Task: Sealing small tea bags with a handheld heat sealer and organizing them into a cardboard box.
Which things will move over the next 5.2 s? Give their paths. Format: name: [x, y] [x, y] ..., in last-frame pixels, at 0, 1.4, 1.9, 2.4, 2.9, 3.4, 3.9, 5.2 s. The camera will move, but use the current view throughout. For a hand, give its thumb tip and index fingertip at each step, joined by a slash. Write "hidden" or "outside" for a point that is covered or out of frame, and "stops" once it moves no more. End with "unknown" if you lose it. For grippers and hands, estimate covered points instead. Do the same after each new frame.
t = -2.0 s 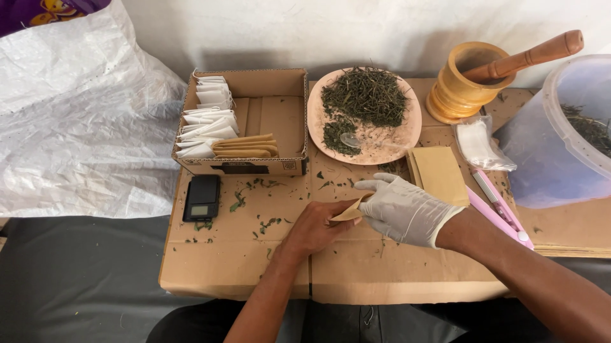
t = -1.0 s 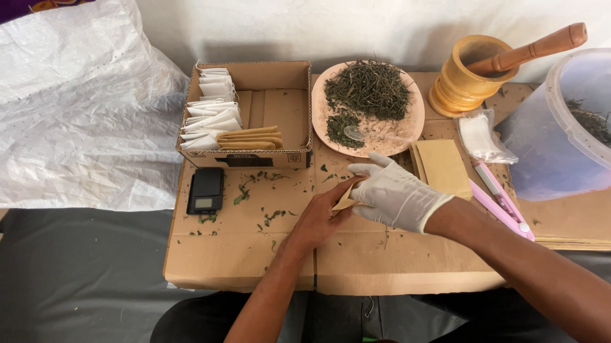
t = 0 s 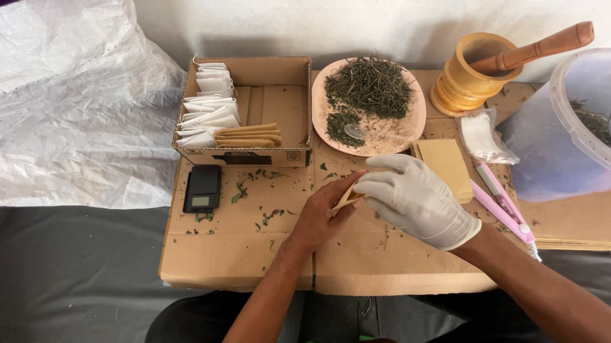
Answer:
brown paper pouch: [347, 197] [353, 215] [352, 217] [356, 192] [355, 188] [355, 190] [355, 198] [351, 202]
pink handheld heat sealer: [499, 202] [499, 202] [499, 202] [499, 202] [504, 196] [501, 197] [382, 181] [372, 187]
left hand: [359, 203]/[361, 171] [344, 185]/[350, 184] [345, 185]/[351, 185] [338, 186]/[340, 181] [335, 184]/[337, 176] [336, 186]/[338, 178] [337, 184]/[342, 181] [348, 194]/[346, 174]
right hand: [369, 199]/[358, 187] [370, 194]/[365, 182] [373, 198]/[369, 193] [488, 181]/[508, 165] [497, 213]/[512, 198] [494, 228]/[504, 183] [379, 206]/[384, 172] [374, 203]/[370, 179]

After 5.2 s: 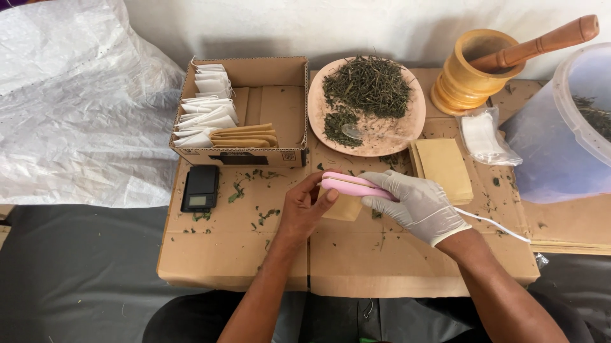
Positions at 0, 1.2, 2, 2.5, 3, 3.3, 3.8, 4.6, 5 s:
brown paper pouch: [344, 203] [349, 187] stops
pink handheld heat sealer: [359, 187] [371, 170] stops
left hand: [340, 195]/[338, 175] [343, 175]/[346, 155] [341, 176]/[345, 172] [336, 173]/[344, 172] stops
right hand: [366, 203]/[363, 179] [370, 189]/[370, 165] stops

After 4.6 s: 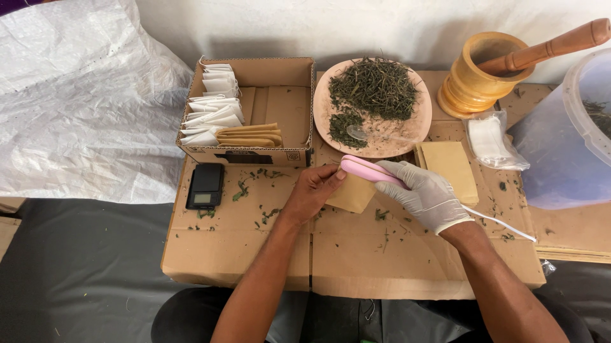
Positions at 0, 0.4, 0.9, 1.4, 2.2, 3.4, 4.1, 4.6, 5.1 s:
left hand: [343, 173]/[352, 174] [343, 174]/[352, 175] [344, 174]/[352, 175] [344, 173]/[352, 174] [344, 174]/[353, 175] [355, 192]/[355, 183] [355, 190]/[356, 187] [355, 190]/[356, 185] [359, 198]/[357, 184]

